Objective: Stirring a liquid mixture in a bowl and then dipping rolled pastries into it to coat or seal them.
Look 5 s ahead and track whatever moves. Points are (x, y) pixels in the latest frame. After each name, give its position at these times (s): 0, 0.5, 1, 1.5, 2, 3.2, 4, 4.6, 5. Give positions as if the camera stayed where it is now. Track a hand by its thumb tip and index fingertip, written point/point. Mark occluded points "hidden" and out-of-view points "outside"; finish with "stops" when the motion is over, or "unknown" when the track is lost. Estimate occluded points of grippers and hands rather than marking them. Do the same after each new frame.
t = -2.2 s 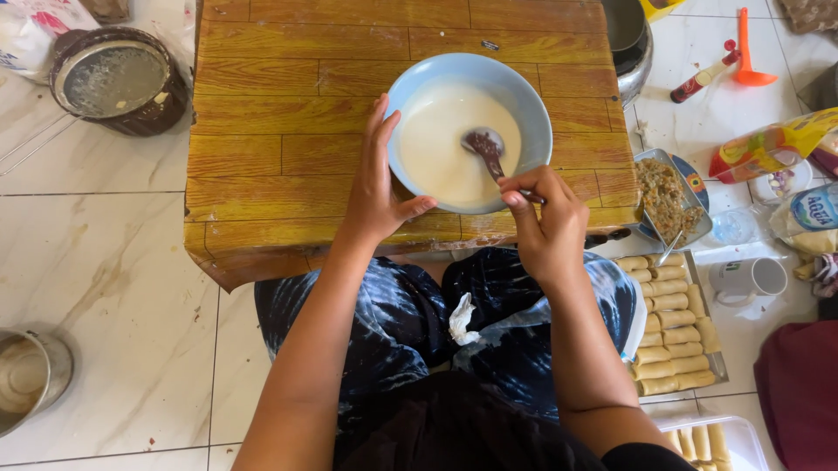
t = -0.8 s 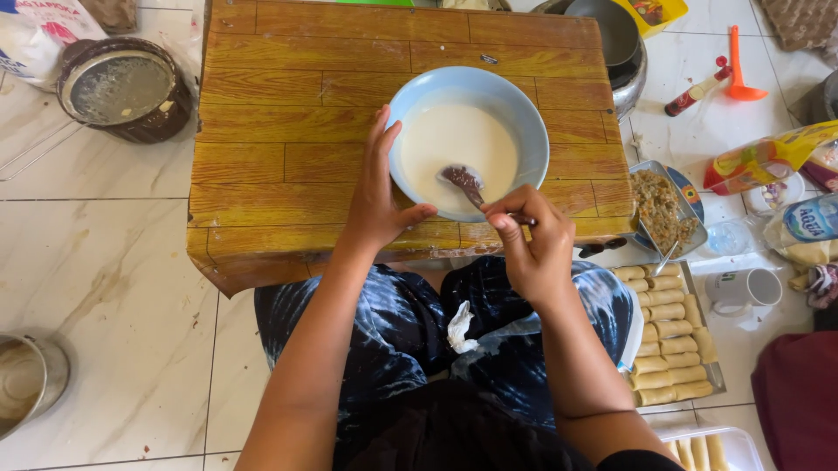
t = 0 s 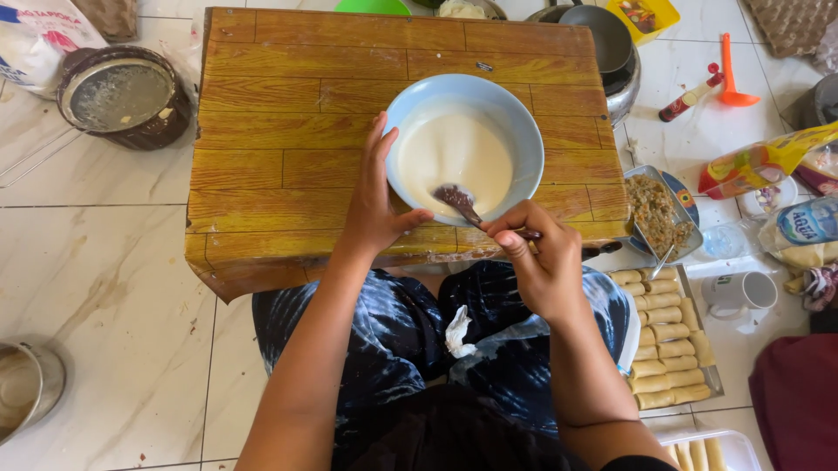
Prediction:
dark brown spoon: (473, 216) (465, 192) (468, 167) (477, 225) (460, 162) (456, 164) (464, 203) (480, 153) (512, 146)
right hand: (494, 227)/(491, 231) (482, 204)/(481, 206) (490, 181)/(488, 186) (490, 236)/(489, 238) (477, 172)/(478, 176) (471, 183)/(473, 185) (486, 204)/(486, 211) (499, 161)/(497, 167) (541, 148)/(533, 154)

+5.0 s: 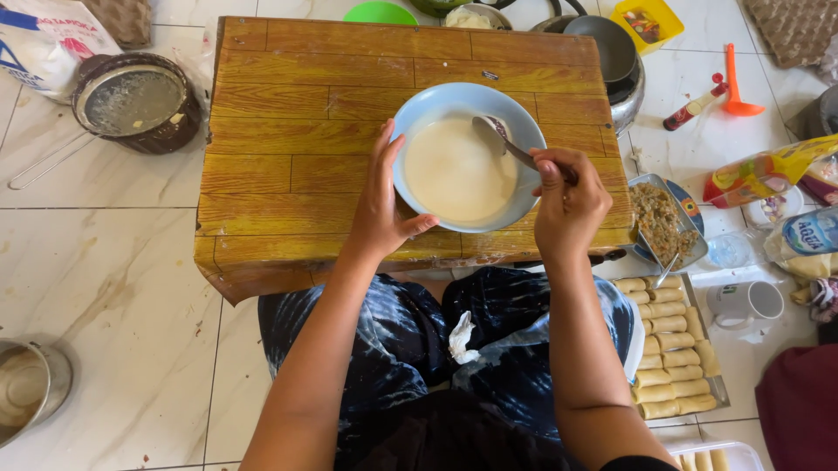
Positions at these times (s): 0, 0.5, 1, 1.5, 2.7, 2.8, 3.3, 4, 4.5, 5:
dark brown spoon: (516, 152) (489, 162) (480, 152) (510, 163) (462, 205) (463, 189) (500, 208) (485, 172) (491, 220) (453, 179)
right hand: (545, 154)/(536, 160) (499, 187)/(499, 188) (487, 180)/(489, 179) (524, 172)/(521, 175) (480, 228)/(481, 228) (472, 213)/(476, 215) (533, 203)/(525, 215) (491, 185)/(492, 189) (521, 213)/(512, 225) (487, 177)/(478, 192)

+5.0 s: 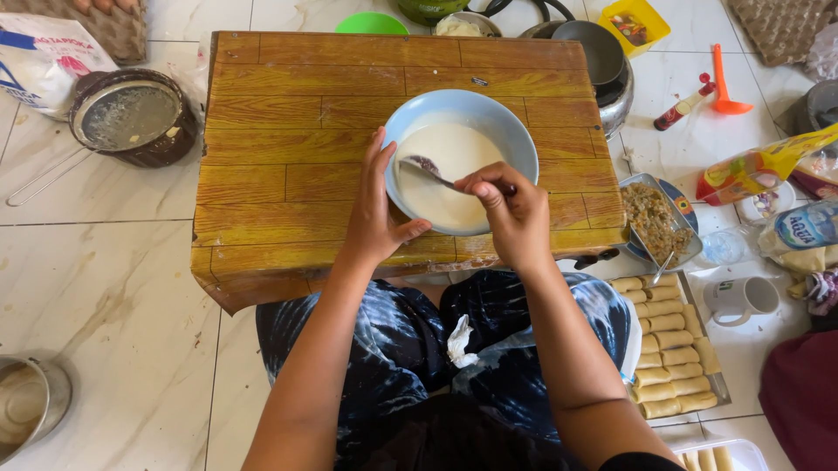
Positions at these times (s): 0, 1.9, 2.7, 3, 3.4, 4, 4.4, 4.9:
dark brown spoon: (445, 182) (473, 225) (490, 201) (454, 224) (455, 169) (476, 228) (446, 184) (496, 207)
right hand: (479, 180)/(471, 194) (513, 225)/(508, 233) (487, 212)/(498, 216) (477, 231)/(473, 240) (472, 185)/(470, 190) (486, 239)/(486, 245) (453, 201)/(456, 205) (504, 222)/(507, 229)

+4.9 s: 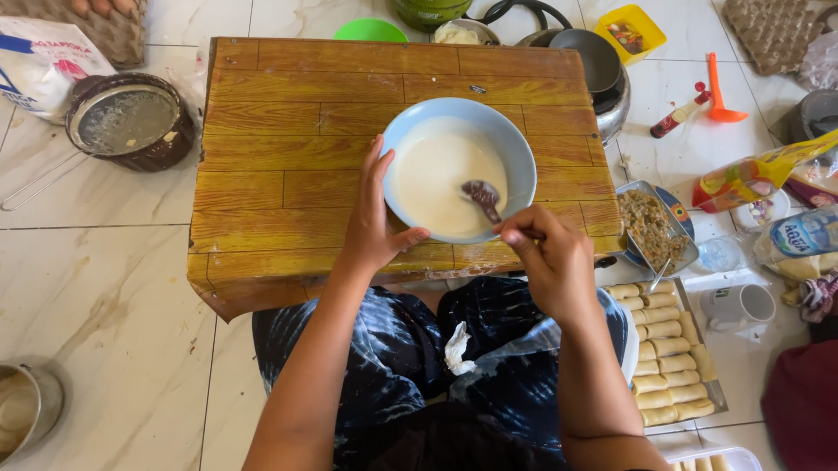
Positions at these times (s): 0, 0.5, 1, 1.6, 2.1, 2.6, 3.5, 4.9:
dark brown spoon: (492, 213) (444, 214) (446, 214) (481, 191) (448, 225) (461, 211) (479, 234) (454, 199)
right hand: (501, 228)/(503, 236) (447, 235)/(452, 237) (458, 233)/(461, 238) (480, 203)/(484, 210) (468, 239)/(467, 246) (488, 213)/(485, 223) (513, 230)/(507, 243) (464, 217)/(467, 224)

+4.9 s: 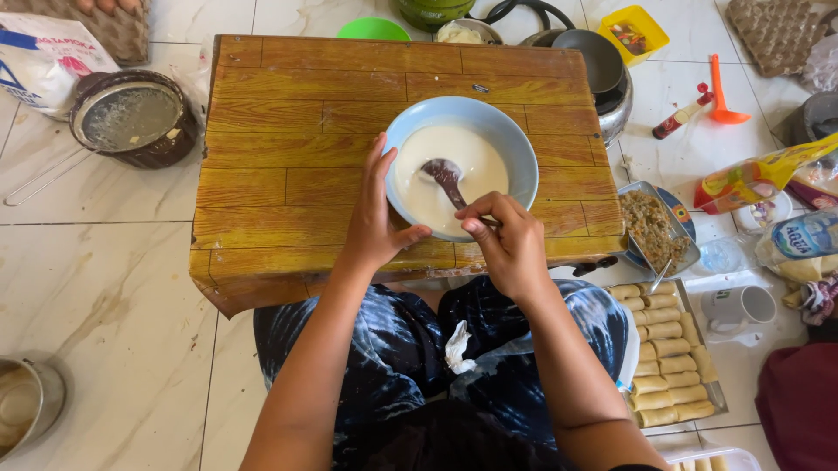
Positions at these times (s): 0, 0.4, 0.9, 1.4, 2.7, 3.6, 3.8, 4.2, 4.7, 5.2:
dark brown spoon: (456, 196) (485, 196) (466, 224) (466, 197) (488, 222) (477, 230) (454, 224) (454, 178) (464, 230) (489, 187)
right hand: (466, 215)/(469, 221) (490, 207)/(493, 216) (476, 229)/(476, 239) (487, 209)/(485, 222) (495, 227)/(500, 238) (484, 239)/(490, 248) (486, 232)/(482, 241) (471, 187)/(477, 196) (489, 239)/(491, 244) (498, 194)/(503, 202)

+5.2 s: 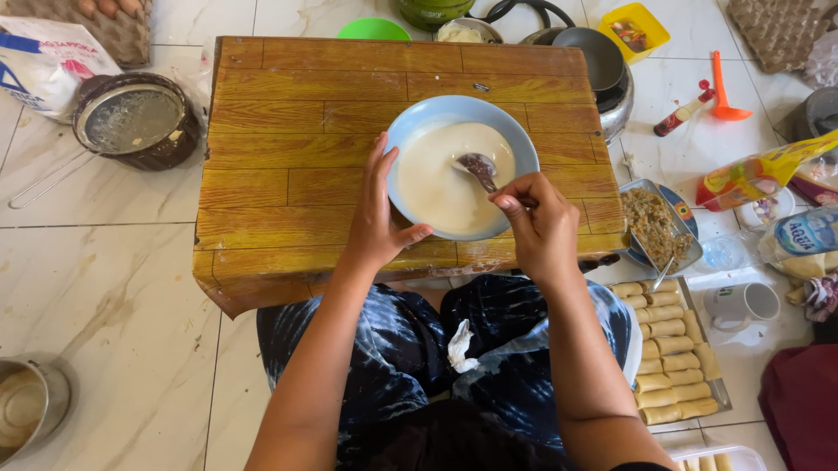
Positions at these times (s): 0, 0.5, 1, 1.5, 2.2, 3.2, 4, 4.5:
dark brown spoon: (490, 186) (460, 224) (457, 196) (486, 224) (478, 188) (458, 215) (479, 229) (462, 200)
right hand: (499, 193)/(504, 201) (495, 238)/(489, 243) (474, 213)/(473, 216) (495, 237)/(494, 241) (485, 209)/(482, 215) (481, 241)/(477, 241) (512, 249)/(504, 250) (478, 226)/(478, 228)

